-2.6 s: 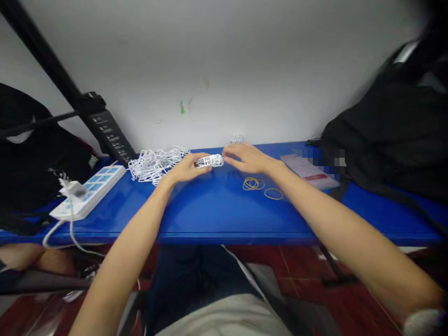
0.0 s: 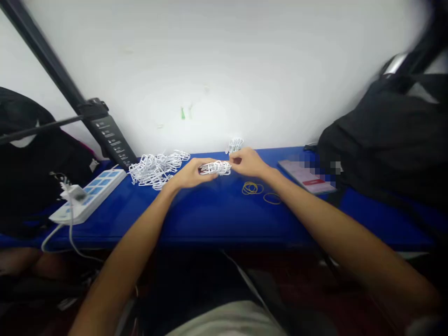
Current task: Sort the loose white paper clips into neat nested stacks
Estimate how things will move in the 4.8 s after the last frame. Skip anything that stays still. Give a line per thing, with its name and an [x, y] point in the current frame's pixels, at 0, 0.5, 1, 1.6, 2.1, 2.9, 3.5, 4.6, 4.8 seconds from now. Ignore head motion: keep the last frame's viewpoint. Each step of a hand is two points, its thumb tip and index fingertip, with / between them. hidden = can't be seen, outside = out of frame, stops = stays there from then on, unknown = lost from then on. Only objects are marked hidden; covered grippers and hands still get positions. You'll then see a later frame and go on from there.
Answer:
bunch of white plastic clips: [216, 168] [209, 159] [209, 153] [201, 145] [198, 144] [200, 148] [198, 147] [183, 142] [177, 143]
single yellow rubber band: hidden hidden hidden hidden [217, 155] [222, 153] [223, 158] [247, 208] [247, 208]
left hand: [218, 177]/[223, 166] [213, 166]/[212, 165] [212, 158]/[208, 160] [200, 146]/[199, 151] [198, 144]/[196, 149] [199, 148]/[198, 151] [198, 147]/[195, 151] [181, 143]/[185, 138] [176, 143]/[179, 138]
right hand: [229, 165]/[233, 169] [227, 165]/[235, 169] [223, 164]/[233, 170] [217, 167]/[228, 173] [221, 158]/[236, 165] [231, 151]/[234, 158] [227, 166]/[239, 167] [227, 161]/[240, 167] [226, 162]/[238, 168]

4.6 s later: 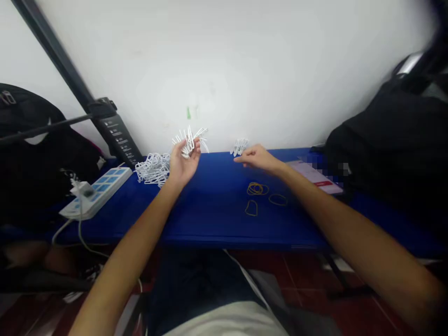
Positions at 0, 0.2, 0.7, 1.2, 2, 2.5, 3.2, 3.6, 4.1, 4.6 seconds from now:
bunch of white plastic clips: [188, 141] [183, 142] [152, 133] [156, 143] [156, 147] [158, 149] [158, 146] [159, 151] [159, 142] [155, 141]
left hand: [187, 141]/[190, 137] [182, 141]/[185, 137] [166, 140]/[155, 128] [168, 146]/[159, 139] [166, 143]/[153, 145] [166, 144]/[158, 147] [166, 145]/[160, 143] [167, 150]/[161, 147] [165, 141]/[156, 136] [164, 142]/[154, 138]

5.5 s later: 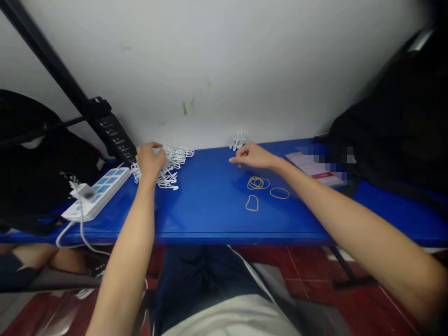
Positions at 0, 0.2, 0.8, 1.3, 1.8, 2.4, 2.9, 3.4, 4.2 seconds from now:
single yellow rubber band: [253, 203] [253, 203] [251, 197] [235, 170] [233, 164] [234, 165] [233, 165] [244, 171] [254, 184]
left hand: [162, 151]/[161, 147] [161, 146]/[161, 146] [182, 141]/[182, 139] [235, 169]/[237, 169] [231, 166]/[230, 168] [231, 167]/[231, 168] [231, 168]/[232, 169] [230, 167]/[229, 169] [227, 169]/[228, 170]
right hand: [230, 162]/[241, 167] [238, 179]/[240, 177] [254, 194]/[253, 192] [236, 166]/[236, 164] [235, 162]/[236, 157] [235, 163]/[236, 156] [235, 162]/[237, 154] [246, 167]/[240, 160] [258, 183]/[253, 179]

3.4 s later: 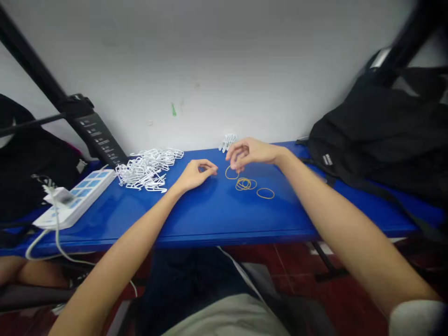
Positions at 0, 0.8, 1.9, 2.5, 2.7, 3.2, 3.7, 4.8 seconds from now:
single yellow rubber band: [232, 173] [242, 185] [242, 187] hidden hidden hidden hidden hidden
bunch of yellow rubber bands: [245, 184] [245, 184] [249, 185] [247, 185] [243, 184] [231, 180] [227, 179] [219, 174]
left hand: [218, 169]/[218, 171] [216, 171]/[217, 172] [217, 172]/[217, 173] [218, 172]/[217, 173] [219, 172]/[218, 173] [227, 169]/[226, 181] [227, 172]/[228, 178] [222, 173]/[214, 160]
right hand: [233, 170]/[228, 162] [246, 185]/[241, 181] [251, 183]/[246, 182] [246, 185]/[240, 180] [244, 183]/[237, 178] [234, 177]/[228, 171] [228, 178]/[226, 169] [222, 177]/[215, 155]

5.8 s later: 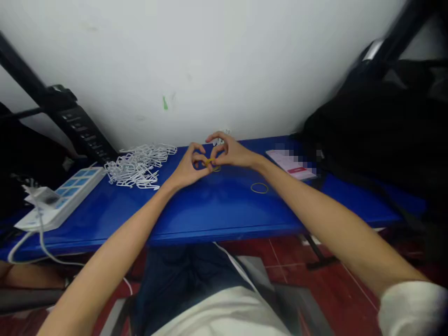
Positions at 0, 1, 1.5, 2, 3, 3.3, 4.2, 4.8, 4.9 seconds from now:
bunch of yellow rubber bands: [212, 164] [211, 162] [211, 164] [208, 159] [210, 164] [210, 164] [211, 171] stops

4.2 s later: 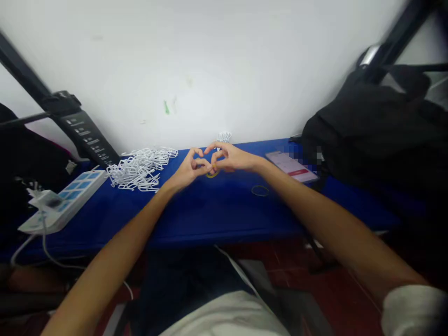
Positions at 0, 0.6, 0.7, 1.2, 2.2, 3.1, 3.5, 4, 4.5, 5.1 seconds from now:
right hand: [215, 169]/[206, 156] [214, 169]/[205, 157] [214, 169]/[205, 156] [209, 165]/[205, 161] [212, 170]/[206, 161] [210, 168]/[204, 157] [211, 165]/[205, 156] [211, 165]/[205, 158] [209, 161]/[206, 162] [209, 161]/[210, 164]

